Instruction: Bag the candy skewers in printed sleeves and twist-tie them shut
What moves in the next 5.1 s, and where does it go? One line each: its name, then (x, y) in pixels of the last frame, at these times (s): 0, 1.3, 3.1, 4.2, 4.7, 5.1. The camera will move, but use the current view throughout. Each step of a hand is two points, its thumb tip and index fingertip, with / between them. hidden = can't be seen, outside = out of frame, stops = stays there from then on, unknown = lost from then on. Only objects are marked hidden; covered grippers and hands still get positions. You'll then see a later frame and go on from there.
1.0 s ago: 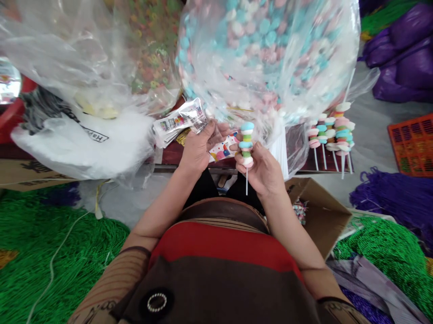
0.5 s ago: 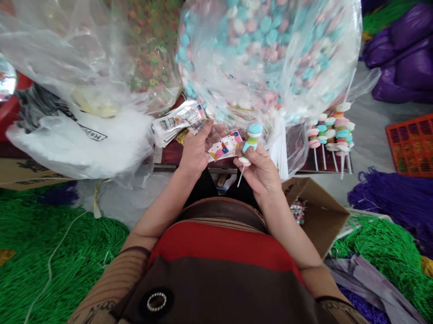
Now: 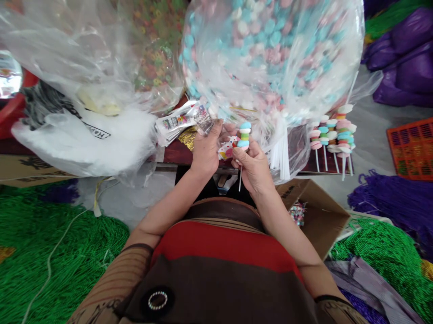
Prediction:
candy skewer with blue top: (244, 142) (260, 137) (245, 158) (236, 150) (232, 141) (231, 139)
clear printed sleeve: (213, 129) (220, 138) (214, 135) (224, 135) (218, 129) (212, 119)
left hand: (221, 113)/(223, 123) (231, 126)/(224, 135) (209, 113)/(214, 135) unknown
right hand: (231, 146)/(235, 131) (246, 136)/(256, 118) (245, 171)/(240, 150) (240, 166)/(239, 147) (253, 166)/(247, 162) (253, 160)/(248, 168)

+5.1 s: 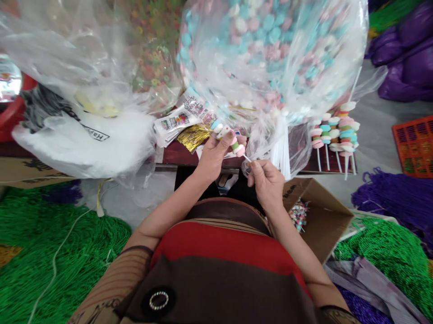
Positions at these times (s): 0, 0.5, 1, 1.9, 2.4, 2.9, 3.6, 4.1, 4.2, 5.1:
candy skewer with blue top: (229, 140) (230, 141) (227, 143) (225, 142) (223, 139) (234, 117) (239, 125) (229, 122) (229, 120) (257, 138)
clear printed sleeve: (210, 119) (211, 122) (210, 125) (219, 131) (218, 130) (233, 116) (237, 118) (228, 118) (229, 116) (258, 137)
left hand: (234, 127)/(231, 133) (213, 108)/(218, 113) (217, 112)/(223, 125) (231, 122)/(236, 139) (230, 123)/(236, 143) (246, 144)/(245, 144) (232, 135)/(236, 139) (248, 128)/(247, 143) (248, 132)/(242, 150) (245, 153)/(244, 168)
right hand: (252, 161)/(247, 168) (254, 162)/(250, 163) (253, 160)/(244, 169) (242, 164)/(235, 170) (237, 165)/(234, 164) (244, 159)/(238, 166) (248, 157)/(241, 162) (239, 161)/(233, 170) (238, 162)/(233, 171) (244, 145)/(243, 132)

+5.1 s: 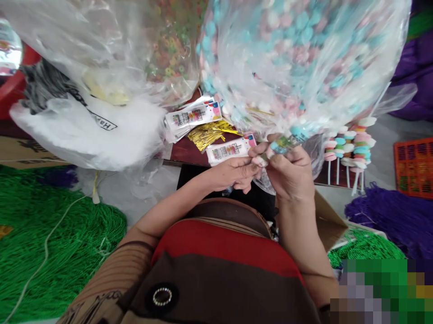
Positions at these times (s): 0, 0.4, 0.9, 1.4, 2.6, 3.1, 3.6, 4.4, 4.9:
candy skewer with blue top: (279, 147) (209, 109) (204, 107) (232, 111) (239, 111) (218, 103) (243, 112) (261, 124) (248, 117)
clear printed sleeve: (280, 146) (208, 107) (204, 106) (233, 109) (239, 109) (219, 101) (244, 110) (263, 123) (249, 115)
gold twist tie: hidden hidden hidden (229, 132) (232, 134) (235, 126) (233, 137) (243, 142) (238, 141)
left hand: (263, 161)/(257, 174) (212, 121)/(214, 138) (209, 118)/(211, 135) (227, 132)/(226, 140) (230, 131)/(227, 142) (215, 121)/(214, 134) (230, 130)/(224, 149) (248, 139)/(241, 159) (233, 130)/(235, 151)
right hand: (267, 154)/(265, 138) (233, 132)/(230, 132) (238, 129)/(234, 133) (241, 135)/(238, 141) (237, 138)/(237, 140) (240, 128)/(239, 120) (233, 140)/(234, 147) (243, 147)/(242, 147) (241, 141)/(239, 144)

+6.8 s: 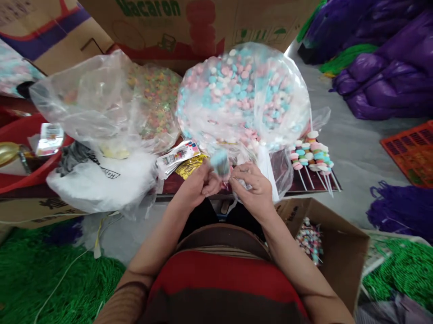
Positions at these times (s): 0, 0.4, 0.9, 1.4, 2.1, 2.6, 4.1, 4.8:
candy skewer with blue top: (220, 165) (284, 212) (341, 254) hidden hidden hidden hidden hidden
clear printed sleeve: (220, 163) (285, 212) (342, 255) hidden hidden hidden hidden hidden
clear printed sleeve: (213, 176) (213, 176) (213, 176) (213, 176) (216, 171) (227, 170) (234, 182) (216, 172)
left hand: (208, 157)/(225, 181) (249, 192)/(236, 203) (216, 169)/(218, 172) (217, 171)/(215, 170) (213, 162)/(210, 169) (223, 174)/(222, 175) (231, 178)/(226, 185) (223, 161)/(212, 175)
right hand: (230, 177)/(225, 180) (252, 174)/(248, 176) (359, 233)/(365, 229) (280, 196)/(272, 192) (228, 176)/(217, 173) (237, 164)/(231, 165) (244, 174)/(243, 168) (325, 168)/(322, 167)

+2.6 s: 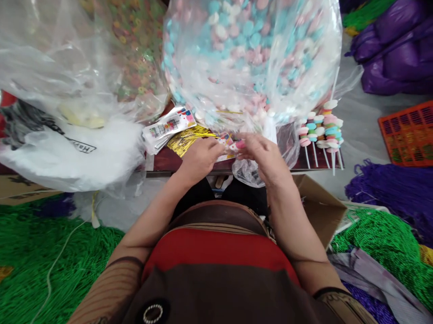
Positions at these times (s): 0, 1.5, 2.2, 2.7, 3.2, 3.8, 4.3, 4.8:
clear printed sleeve: (227, 145) (247, 157) (250, 143) (250, 140) (221, 141) (214, 140) (218, 145) (225, 144)
candy skewer with pink top: hidden hidden (339, 132) (338, 134) (284, 147) (263, 150) (267, 148) (265, 153)
left hand: (223, 149)/(221, 151) (234, 155)/(226, 162) (227, 133)/(210, 151) (223, 128)/(207, 147) (209, 119)/(205, 145) (205, 128)/(197, 147) (202, 120)/(203, 148) (207, 123)/(204, 149)
right hand: (244, 137)/(234, 138) (250, 150)/(248, 143) (338, 144)/(333, 143) (350, 152)/(333, 154) (304, 164)/(301, 161) (288, 165)/(288, 161) stops

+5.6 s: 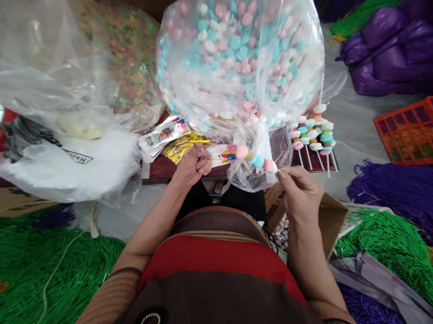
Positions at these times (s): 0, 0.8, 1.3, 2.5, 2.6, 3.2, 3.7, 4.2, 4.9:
clear printed sleeve: (213, 154) (190, 142) (196, 110) (191, 138) (192, 133) (173, 125) (180, 135) (170, 130) (196, 126)
candy skewer with pink top: (256, 159) (236, 154) (219, 154) (217, 157) (215, 155) (215, 150) (213, 159) (210, 159) (219, 153)
left hand: (201, 133)/(199, 158) (158, 125)/(205, 117) (211, 140)/(226, 146) (205, 133)/(215, 143) (212, 135)/(218, 149) (179, 125)/(190, 118) (175, 119)/(190, 126) (197, 128)/(199, 137) (197, 131)/(201, 125)
right hand: (277, 172)/(277, 169) (257, 171)/(251, 170) (236, 175)/(230, 184) (239, 175)/(233, 183) (237, 174)/(231, 184) (236, 176)/(233, 175) (243, 178)/(237, 187) (232, 177)/(232, 179) (236, 175)/(236, 176)

